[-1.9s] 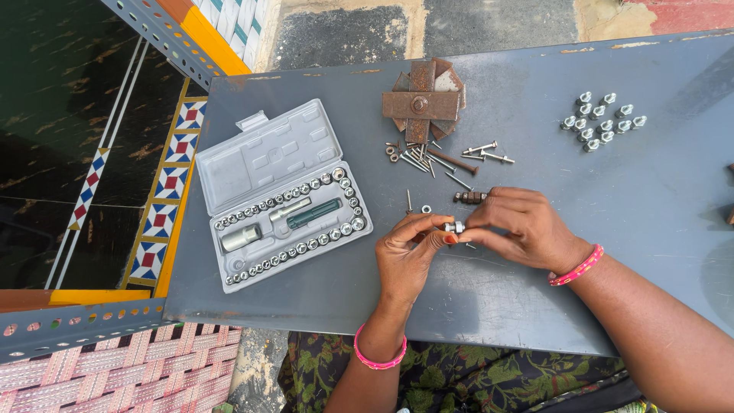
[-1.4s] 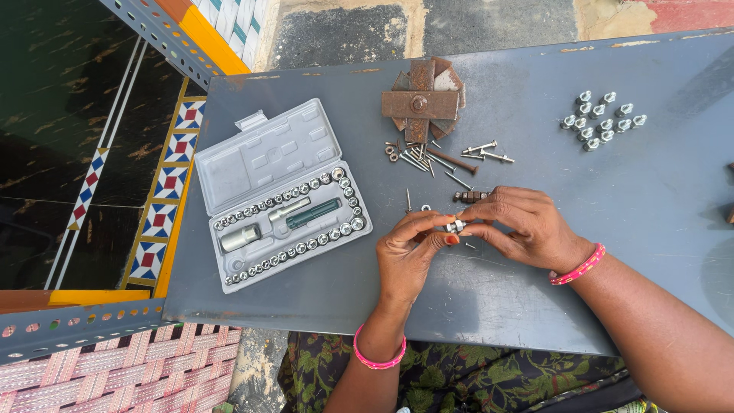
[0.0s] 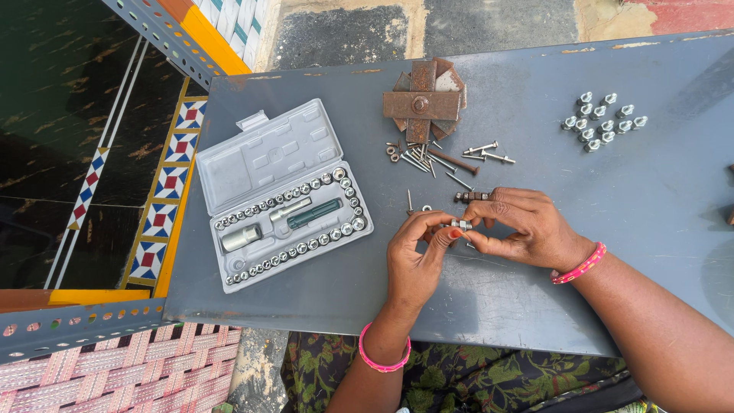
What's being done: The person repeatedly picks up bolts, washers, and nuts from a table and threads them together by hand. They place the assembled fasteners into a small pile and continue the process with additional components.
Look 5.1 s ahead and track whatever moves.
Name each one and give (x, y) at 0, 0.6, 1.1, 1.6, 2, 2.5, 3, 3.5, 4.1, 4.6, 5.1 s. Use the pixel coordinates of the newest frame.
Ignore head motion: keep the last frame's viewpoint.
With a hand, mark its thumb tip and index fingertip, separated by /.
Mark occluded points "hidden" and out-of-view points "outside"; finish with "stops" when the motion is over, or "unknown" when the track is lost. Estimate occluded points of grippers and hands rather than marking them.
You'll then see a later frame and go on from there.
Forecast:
short silver bolt with nut: (462, 225) (463, 224) (461, 227) (461, 226) (460, 226) (462, 224) (461, 225) (461, 226) (647, 100) (634, 119) (623, 134)
left hand: (462, 229)/(456, 214) (452, 234)/(448, 211) (450, 228)/(451, 210) (458, 231)/(459, 215) (458, 230)/(458, 216) (452, 233)/(453, 215) (450, 229)/(456, 213) (453, 225)/(454, 209) (442, 214)/(433, 187) (424, 209)/(419, 186) (402, 210)/(400, 186)
right hand: (468, 238)/(470, 213) (468, 236)/(470, 211) (468, 240)/(471, 214) (469, 240)/(470, 215) (468, 240)/(468, 213) (470, 238)/(471, 212) (471, 237)/(470, 214) (467, 240)/(465, 213) (642, 106)/(658, 99) (625, 128)/(649, 120) (449, 221)/(438, 201)

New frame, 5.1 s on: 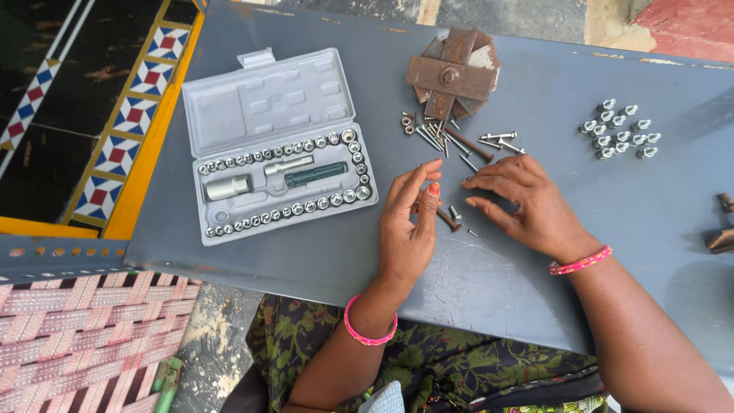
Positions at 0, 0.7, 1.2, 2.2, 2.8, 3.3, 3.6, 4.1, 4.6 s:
short silver bolt: (454, 212) hidden hidden (478, 181) (492, 155) (488, 160) (471, 182) (468, 191) (467, 189)
silver hex nut: hidden hidden (437, 195) (450, 205) (458, 185) (466, 166) (473, 179) (481, 184) (482, 184)
left hand: (436, 187)/(437, 161) (439, 204)/(437, 183) (444, 203)/(433, 187) (460, 212)/(440, 202) (467, 222)/(450, 204) (465, 177)/(461, 162) (471, 186)/(469, 164) (479, 190)/(483, 169) (478, 187)/(486, 169)
right hand: (475, 207)/(468, 185) (466, 232)/(458, 212) (485, 231)/(479, 220) (504, 200)/(492, 178) (521, 183)/(512, 161) (517, 173)/(519, 151) (501, 193)/(505, 174) (493, 202)/(496, 183) (493, 200)/(492, 184)

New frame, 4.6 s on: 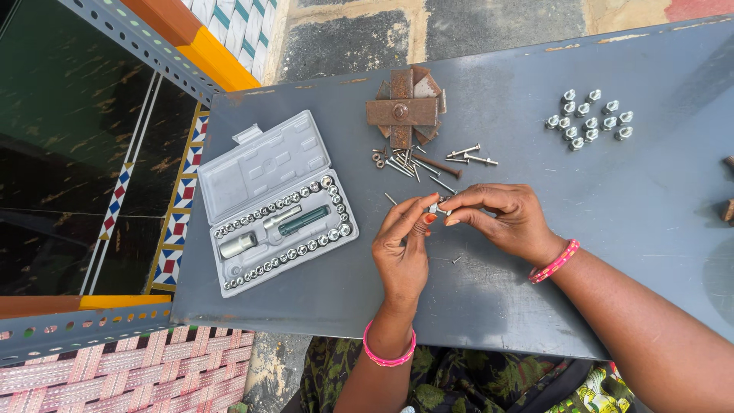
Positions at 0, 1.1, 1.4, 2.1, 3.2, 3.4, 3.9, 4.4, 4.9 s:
left hand: (429, 213)/(432, 195) (435, 219)/(431, 202) (434, 216)/(431, 199) (437, 214)/(430, 195) (433, 214)/(427, 192) (432, 213)/(421, 193) (437, 213)/(430, 196) (435, 214)/(412, 183) (430, 215)/(405, 180)

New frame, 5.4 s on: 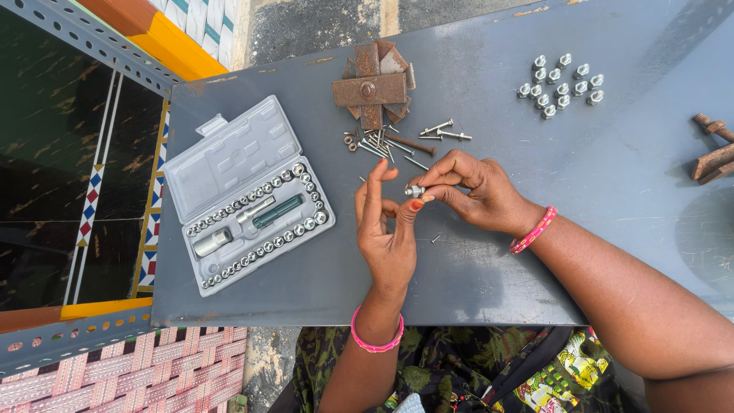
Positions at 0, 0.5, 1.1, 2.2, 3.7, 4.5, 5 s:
short silver bolt: (415, 190) (414, 192) (414, 194) (416, 196) (436, 194) (583, 63) (589, 74)
left hand: (413, 198)/(386, 164) (413, 197)/(394, 170) (407, 200)/(389, 171) (411, 201)/(392, 170) (406, 207)/(393, 176) (377, 197)/(361, 170) (380, 196)/(362, 169)
right hand: (430, 195)/(430, 180) (426, 198)/(425, 182) (429, 197)/(418, 185) (423, 190)/(425, 201) (424, 206)/(411, 199) (577, 62)/(573, 68) (556, 125)/(548, 107)

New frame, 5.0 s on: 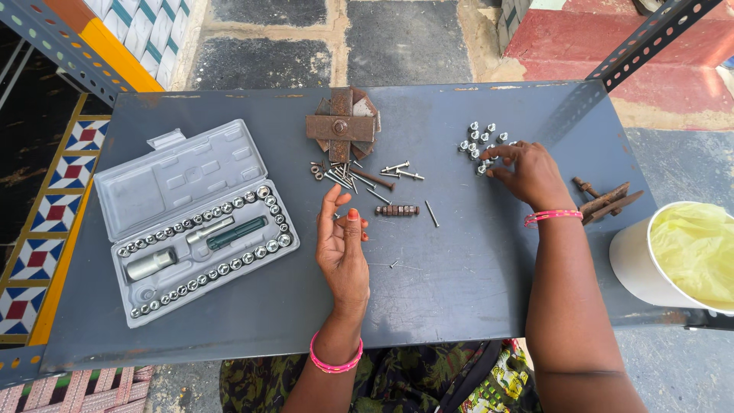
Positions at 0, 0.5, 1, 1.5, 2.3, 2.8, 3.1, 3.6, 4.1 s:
short silver bolt: (508, 137) (512, 146) (500, 164) (503, 163) stops
right hand: (491, 171)/(485, 156) (513, 154)/(519, 143) (502, 172)/(505, 159) (497, 147)/(501, 142) (424, 196)/(422, 186) (428, 198)/(426, 188) (426, 199)/(425, 190) (352, 222)/(345, 208) (281, 192)/(265, 174)

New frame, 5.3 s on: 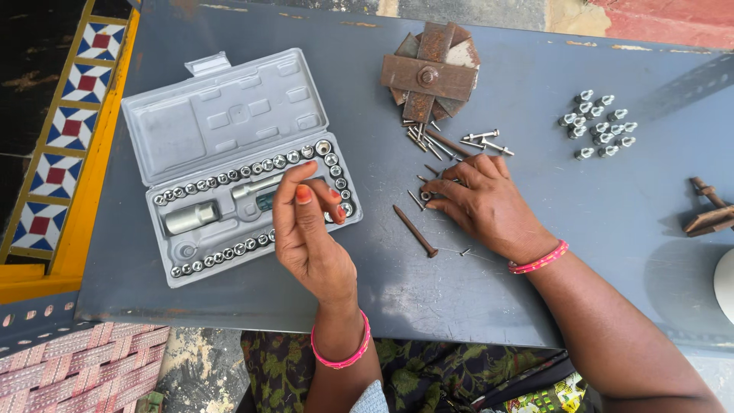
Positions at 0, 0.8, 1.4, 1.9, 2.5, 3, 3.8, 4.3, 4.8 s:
short silver bolt: (608, 150) (608, 150) (608, 150) (595, 135) (447, 196) (445, 193) (454, 192) stops
small metal washer: (425, 195) (443, 184) (443, 184) hidden hidden hidden hidden hidden hidden
left hand: (303, 194)/(312, 168) (369, 171)/(377, 154) (459, 187)/(465, 174) (464, 190)/(471, 177) (471, 203)/(472, 173) (459, 200)/(465, 174) (460, 205)/(473, 177) (457, 201)/(462, 180) (464, 199)/(460, 183)
right hand: (434, 206)/(425, 188) (637, 96)/(620, 97) (615, 137)/(621, 130) (609, 144)/(619, 141) (487, 187)/(458, 189) (500, 197)/(467, 151) (484, 207)/(489, 148) (488, 208)/(494, 156) (482, 208)/(495, 148)

